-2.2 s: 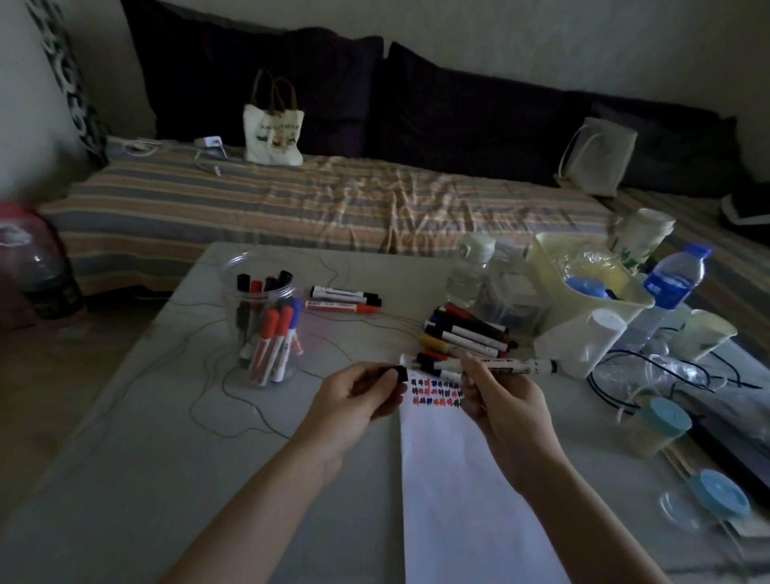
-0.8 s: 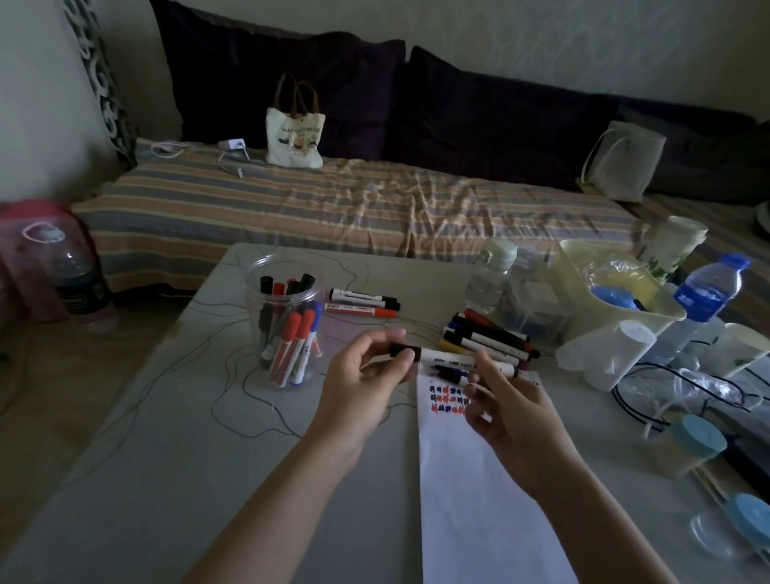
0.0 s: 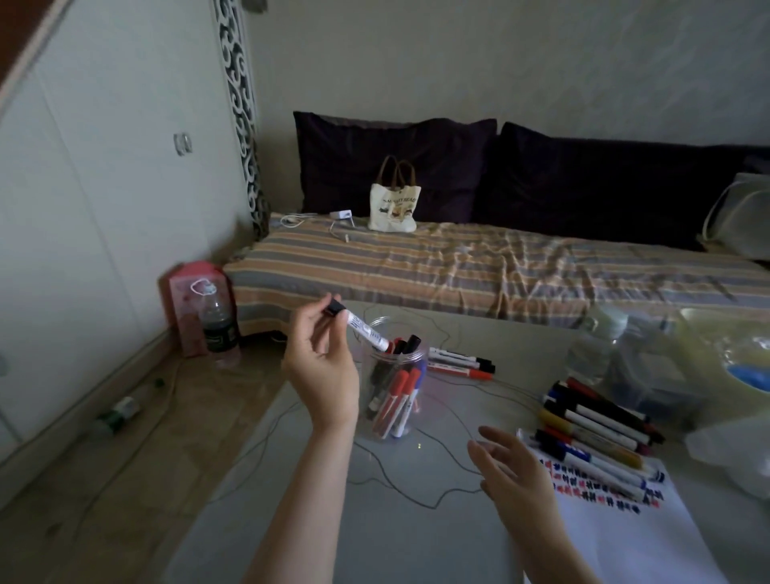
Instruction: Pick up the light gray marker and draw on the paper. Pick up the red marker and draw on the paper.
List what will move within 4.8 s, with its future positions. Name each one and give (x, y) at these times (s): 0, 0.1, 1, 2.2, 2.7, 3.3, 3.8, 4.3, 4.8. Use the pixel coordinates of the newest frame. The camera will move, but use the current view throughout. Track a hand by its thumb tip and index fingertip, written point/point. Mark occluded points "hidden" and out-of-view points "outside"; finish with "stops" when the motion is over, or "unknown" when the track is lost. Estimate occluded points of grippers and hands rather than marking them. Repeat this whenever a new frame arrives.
white marker with black cap: (359, 326) (374, 336) hidden hidden hidden hidden hidden hidden hidden
red marker: (461, 371) (461, 371) (461, 371) (598, 479) (577, 480) (661, 497) (750, 515) (716, 507) (711, 506)
left hand: (344, 316)/(334, 300) (364, 317)/(359, 302) (460, 475)/(464, 435) (553, 454)/(553, 463) (546, 439)/(559, 441) (539, 458)/(548, 447) (548, 490)/(532, 470) (561, 529)/(533, 467) (564, 529)/(538, 461)
right hand: (468, 443)/(474, 432) (479, 447)/(483, 437) (472, 396)/(464, 376) (613, 475)/(593, 480) (578, 480)/(576, 509) (651, 505)/(634, 484) (706, 503)/(700, 509) (667, 496)/(667, 513) (667, 496)/(672, 526)

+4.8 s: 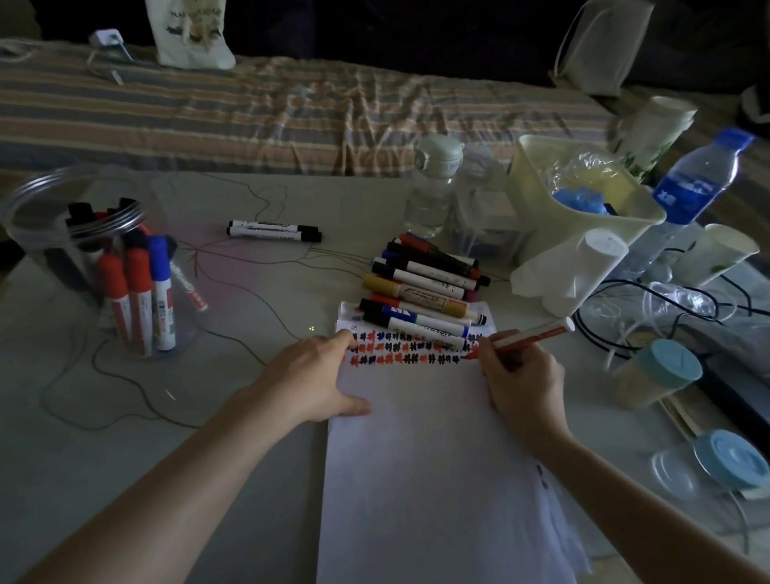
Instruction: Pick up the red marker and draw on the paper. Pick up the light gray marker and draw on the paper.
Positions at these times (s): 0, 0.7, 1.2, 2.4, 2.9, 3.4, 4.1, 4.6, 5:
red marker: (521, 341) (520, 343) (541, 337) (402, 323) (399, 324) (351, 302) outside (127, 217) (113, 227)
left hand: (379, 404)/(359, 336) (377, 407)/(357, 340) (385, 355)/(359, 325) (256, 324)/(266, 311) (294, 318)/(296, 312) (274, 290)/(252, 269) outside (68, 166)/(50, 149) (263, 368)/(248, 319)
right hand: (485, 341)/(486, 369) (482, 343)/(481, 367) (501, 328)/(496, 345) (342, 316)/(332, 330) (321, 317)/(315, 330) (367, 293)/(353, 308) (231, 308)/(228, 315) (312, 301)/(297, 307) (350, 307)/(339, 288)

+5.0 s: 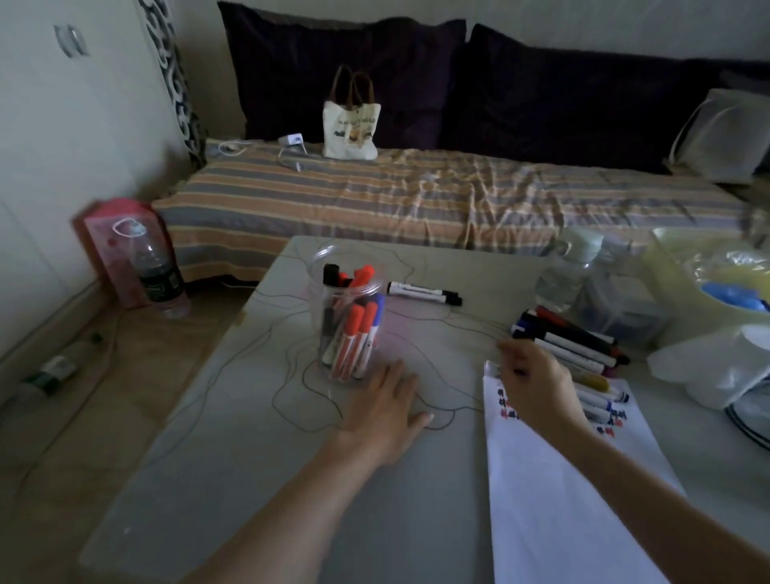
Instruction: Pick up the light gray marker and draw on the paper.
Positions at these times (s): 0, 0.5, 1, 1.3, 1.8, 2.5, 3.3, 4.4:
light gray whiteboard marker with black cap: (425, 295) (425, 295) (443, 331) (578, 395) (679, 414) (606, 423) (756, 421) (690, 424)
left hand: (428, 407)/(412, 363) (432, 409)/(417, 361) (439, 386)/(423, 359) (508, 393)/(511, 390) (604, 402)/(606, 413) (564, 377)/(582, 385) (559, 428)/(546, 412) (569, 457)/(555, 408)
right hand: (509, 365)/(498, 348) (447, 321)/(451, 310) (441, 339)/(448, 340) (541, 395)/(539, 400) (644, 395)/(636, 416) (612, 421)/(623, 468) (710, 405)/(696, 415) (638, 418)/(639, 435)

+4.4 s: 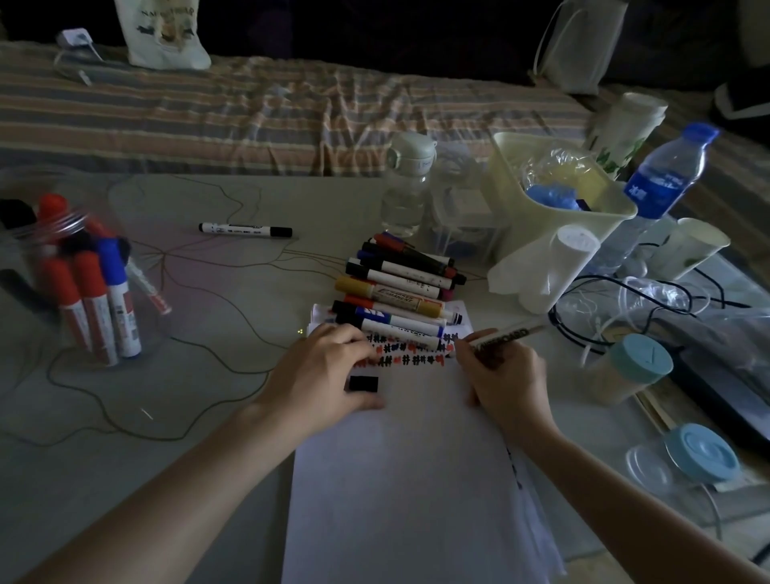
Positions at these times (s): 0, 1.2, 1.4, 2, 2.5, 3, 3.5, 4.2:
light gray whiteboard marker with black cap: (505, 337) (523, 335) (544, 321) (429, 328) (398, 318) (400, 322) (371, 311) outside
left hand: (391, 397)/(383, 346) (382, 387)/(373, 366) (377, 343)/(373, 337) (239, 323)/(267, 319) (252, 326)/(263, 314) (267, 325)/(270, 315) (246, 296)/(244, 284) outside
right hand: (460, 341)/(462, 358) (473, 336)/(476, 360) (484, 312)/(485, 319) (370, 317)/(359, 347) (333, 308)/(327, 327) (324, 319)/(322, 316) (325, 293)/(311, 308) (133, 303)/(141, 294)

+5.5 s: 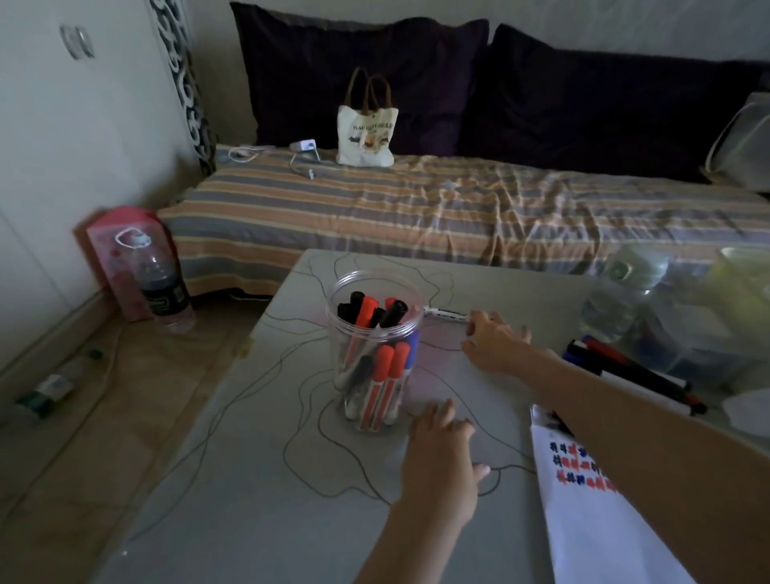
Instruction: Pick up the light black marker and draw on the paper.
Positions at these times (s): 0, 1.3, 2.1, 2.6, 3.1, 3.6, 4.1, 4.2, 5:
white marker with black cap and barcode: (455, 317) (732, 544) outside outside outside outside outside outside outside
left hand: (484, 450)/(469, 406) (680, 484)/(674, 471) (635, 474)/(630, 466) (648, 515)/(666, 486) (669, 553)/(658, 491) (668, 551)/(658, 492) (668, 551)/(657, 493) (667, 550)/(656, 493) (604, 466)/(600, 440)
right hand: (467, 339)/(470, 334) (744, 534)/(710, 535) outside (745, 482)/(745, 476) (730, 487)/(732, 500) (729, 491)/(734, 501) (732, 490)/(736, 502) (734, 486)/(738, 505) (759, 469)/(714, 490)

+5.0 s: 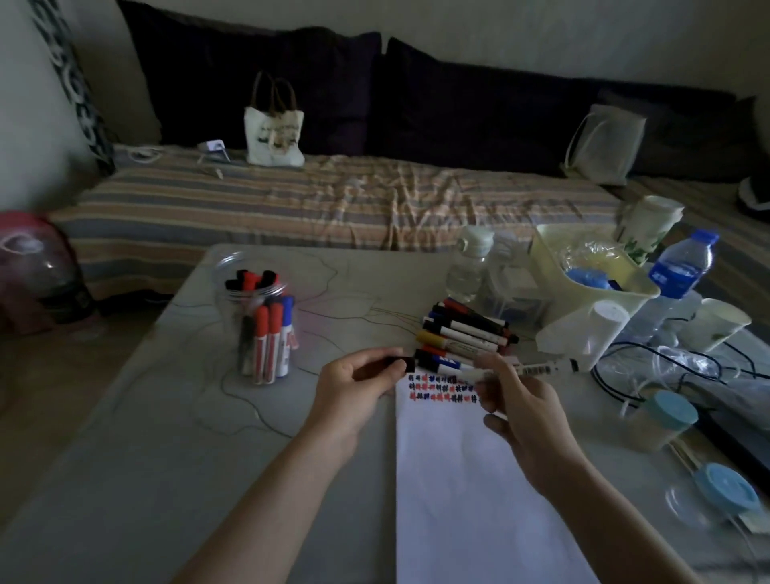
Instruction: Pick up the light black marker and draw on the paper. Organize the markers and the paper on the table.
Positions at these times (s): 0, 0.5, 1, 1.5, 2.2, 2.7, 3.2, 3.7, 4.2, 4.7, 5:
white marker with black cap and barcode: (517, 370) (462, 359) (443, 363) (290, 307) (218, 264) hidden hidden hidden hidden hidden hidden
clear plastic jar of markers: (255, 317) (255, 317) (255, 317) (258, 317) (263, 318) (281, 334) (286, 333) (281, 328) stops
white paper sheet with scribbles: (475, 482) (475, 482) (475, 482) (475, 482) (475, 482) (475, 482) (475, 482) (475, 482) (475, 482) (474, 432) (471, 435)
left hand: (407, 366)/(405, 350) (385, 365)/(383, 356) (393, 361)/(392, 356) (249, 284)/(235, 273) (233, 257)/(225, 249) (297, 307)/(289, 266) (311, 280)/(303, 307) (431, 393)/(414, 324) (454, 395)/(433, 326) (448, 404)/(424, 330) (436, 415)/(415, 337)
right hand: (490, 352)/(471, 371) (439, 341)/(423, 371) (422, 351)/(415, 371) (340, 319)/(328, 334) (222, 324)/(291, 267) (263, 335)/(299, 281) (283, 361)/(315, 294) (512, 416)/(527, 360) (452, 385)/(439, 298) (461, 373)/(425, 294) (463, 367)/(425, 288)

